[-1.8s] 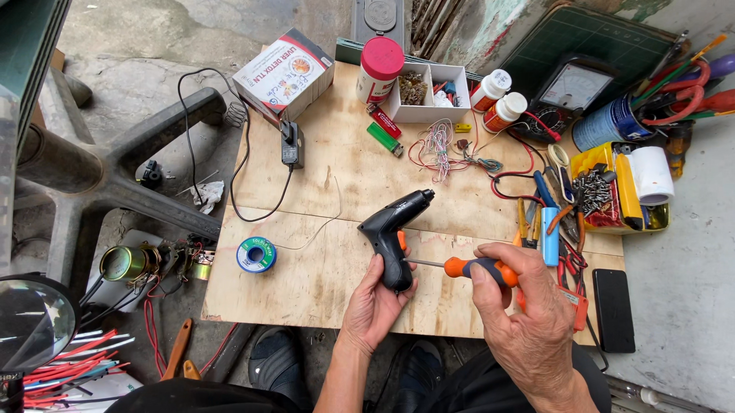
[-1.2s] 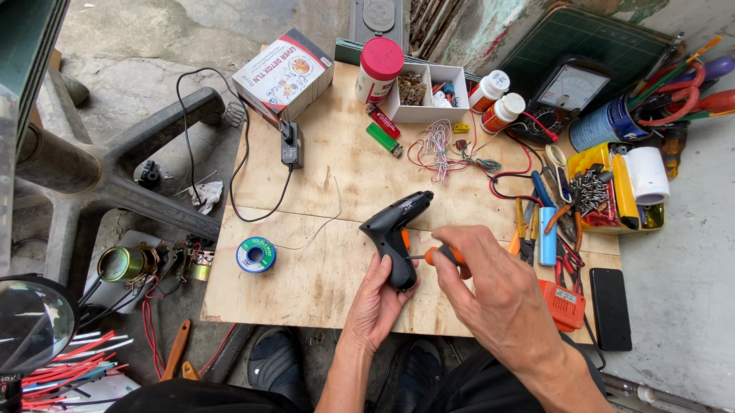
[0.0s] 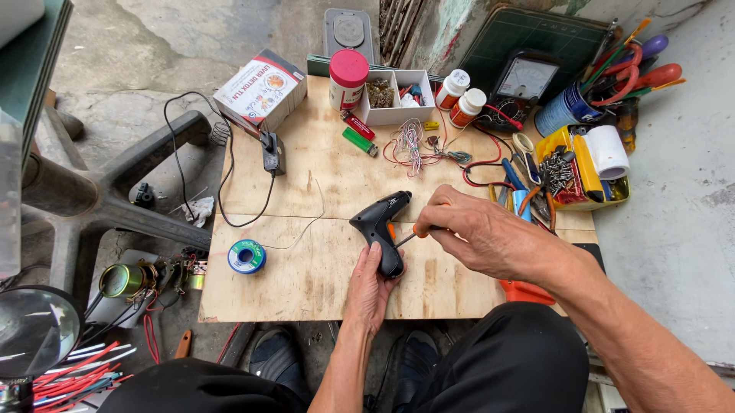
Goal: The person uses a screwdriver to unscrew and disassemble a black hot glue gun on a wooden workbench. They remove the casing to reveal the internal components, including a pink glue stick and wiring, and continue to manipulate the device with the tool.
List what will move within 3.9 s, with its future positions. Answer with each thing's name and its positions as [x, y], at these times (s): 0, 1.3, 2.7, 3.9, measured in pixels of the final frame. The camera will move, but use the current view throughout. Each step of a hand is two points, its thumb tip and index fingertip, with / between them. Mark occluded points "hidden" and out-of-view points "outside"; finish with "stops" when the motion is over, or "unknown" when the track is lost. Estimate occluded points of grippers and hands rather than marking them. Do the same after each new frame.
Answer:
black glue gun: [378, 228] [398, 229] [408, 223] [408, 223]
orange and blue screwdriver: [420, 231] [451, 224] [451, 213] [459, 217]
left hand: [378, 244]/[381, 236] [418, 256]/[392, 232] [398, 328]/[386, 322] [263, 103]/[226, 70]
right hand: [425, 230]/[423, 232] [442, 216]/[443, 212] [445, 206]/[446, 204] [461, 201]/[462, 210]

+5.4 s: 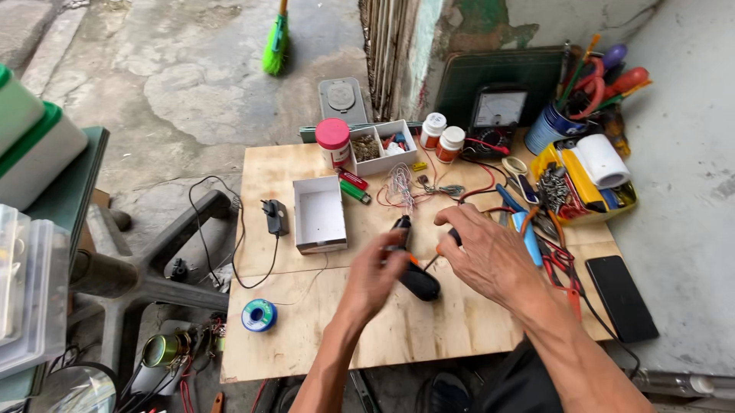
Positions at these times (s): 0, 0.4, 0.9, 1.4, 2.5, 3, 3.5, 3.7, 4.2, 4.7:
black glue gun: [411, 268] [405, 251] [407, 246] [407, 248] [398, 251] [394, 246] [403, 262] stops
orange and blue screwdriver: [450, 242] [445, 241] [450, 231] [450, 234] [477, 240] [485, 252] [474, 256] [474, 257] [479, 268] [478, 270]
left hand: [408, 254]/[402, 231] [429, 265]/[432, 267] [435, 261]/[432, 266] [434, 261]/[426, 261] [422, 278]/[419, 264] [420, 264]/[415, 265] [418, 266]/[417, 267] [420, 262]/[419, 263] [419, 266]/[416, 263] [415, 262]/[413, 262]
right hand: [444, 233]/[436, 226] [442, 243]/[427, 227] [445, 233]/[434, 215] [444, 238]/[440, 221] [470, 235]/[472, 231] [481, 245]/[480, 241] [468, 251]/[471, 247] [467, 253]/[471, 250] [470, 270]/[474, 267] [469, 270]/[473, 266]

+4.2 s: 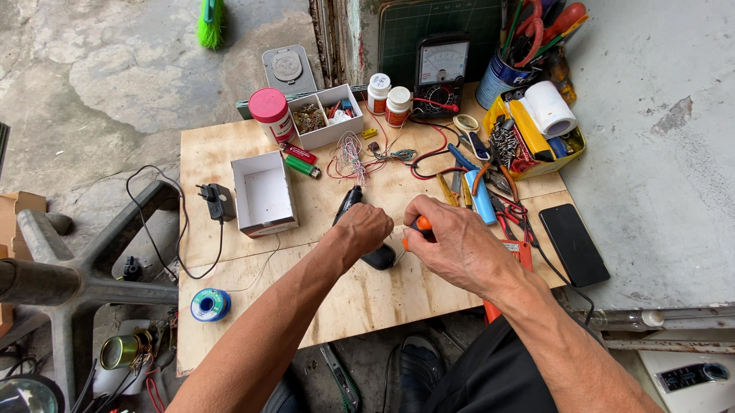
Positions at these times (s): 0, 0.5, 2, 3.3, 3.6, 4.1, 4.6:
orange and blue screwdriver: [418, 231] [417, 232] [413, 243] [408, 252] [407, 250] [413, 248] [408, 254]
left hand: [378, 236]/[376, 233] [374, 232]/[372, 233] [386, 269]/[377, 244] [381, 277]/[378, 246] stops
right hand: [409, 233]/[413, 230] [408, 233]/[412, 229] [402, 235]/[434, 236] [414, 252]/[414, 253] [393, 232]/[414, 237] [406, 232]/[419, 232] [407, 248]/[405, 238]

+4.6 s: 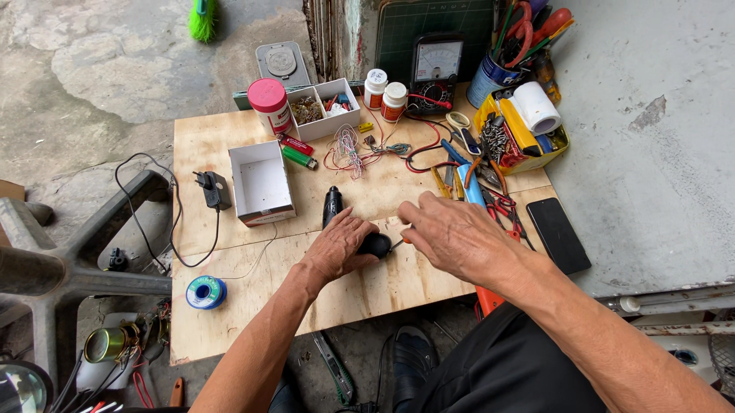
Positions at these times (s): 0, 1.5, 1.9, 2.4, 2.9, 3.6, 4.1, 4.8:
orange and blue screwdriver: [409, 236] [405, 226] [401, 229] [403, 225] [403, 230] [404, 212] [413, 214] [418, 216]
left hand: [377, 266]/[376, 235] [378, 266]/[376, 233] [378, 264]/[375, 232] [377, 264]/[376, 233] [398, 255]/[397, 233] [413, 235]/[392, 232] [415, 239]/[398, 235] [392, 257]/[388, 247]
right hand: [408, 230]/[406, 222] [413, 231]/[397, 214] [404, 232]/[392, 219] [403, 224]/[398, 211] [392, 210]/[398, 219] [389, 182]/[421, 191] [395, 195]/[410, 198] [424, 215]/[409, 203]

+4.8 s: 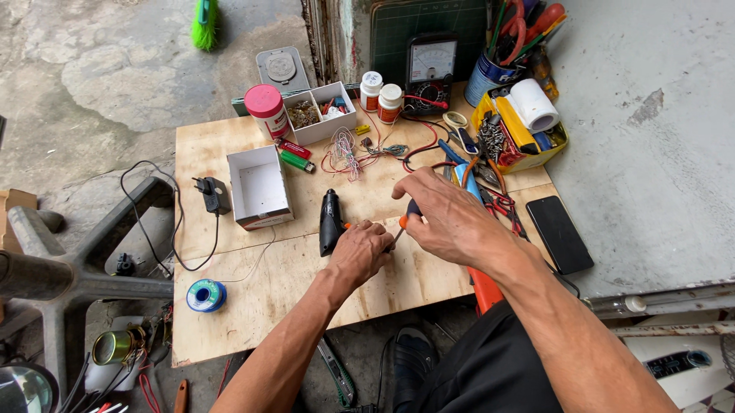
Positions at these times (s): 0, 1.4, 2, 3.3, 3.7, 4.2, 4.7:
orange and blue screwdriver: [408, 217] [395, 198] [390, 209] [392, 207] [393, 207] [392, 210] [386, 202]
left hand: [389, 258]/[385, 249] [364, 237]/[364, 233] [369, 231]/[365, 232] [365, 232]/[362, 232] [364, 235]/[358, 232] [334, 195]/[335, 193] [278, 201]/[280, 205]
right hand: [414, 216]/[399, 204] [396, 193]/[394, 190] [389, 209]/[389, 208] [390, 210]/[390, 206] [394, 209]/[393, 206] [396, 211]/[394, 207] [387, 202]/[384, 193]

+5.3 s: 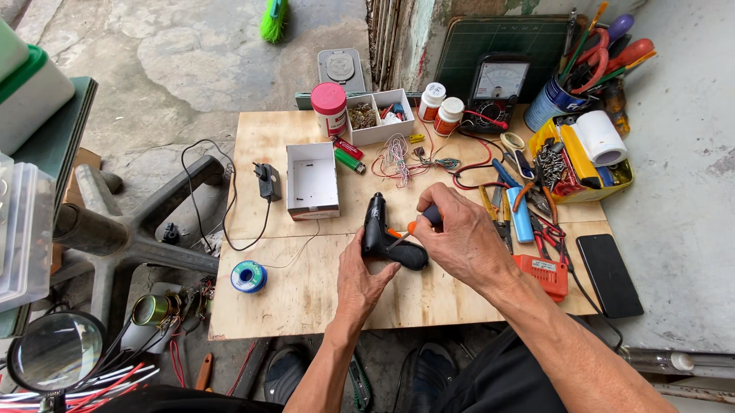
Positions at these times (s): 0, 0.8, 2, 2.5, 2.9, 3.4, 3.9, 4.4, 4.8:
black glue gun: [385, 241] [380, 237] [382, 237] [382, 237] [383, 241] [379, 239] [377, 224] [385, 231] [370, 249]
orange and blue screwdriver: [421, 221] [395, 227] [396, 233] [389, 232] [395, 232] [393, 229] [390, 225] [393, 212] [388, 222]
left hand: [398, 267]/[362, 226] [408, 261]/[366, 220] [408, 260]/[367, 219] [408, 261]/[365, 219] [399, 266]/[351, 222] [390, 272]/[354, 225] [392, 245]/[395, 244] [399, 239]/[386, 245] [380, 247]/[376, 248]
right hand: [422, 220]/[424, 211] [400, 226]/[401, 217] [413, 236]/[405, 245] [392, 237]/[385, 228] [400, 236]/[391, 220] [390, 232]/[388, 213] [377, 233]/[378, 219] [383, 212]/[406, 213] [369, 226]/[395, 221]

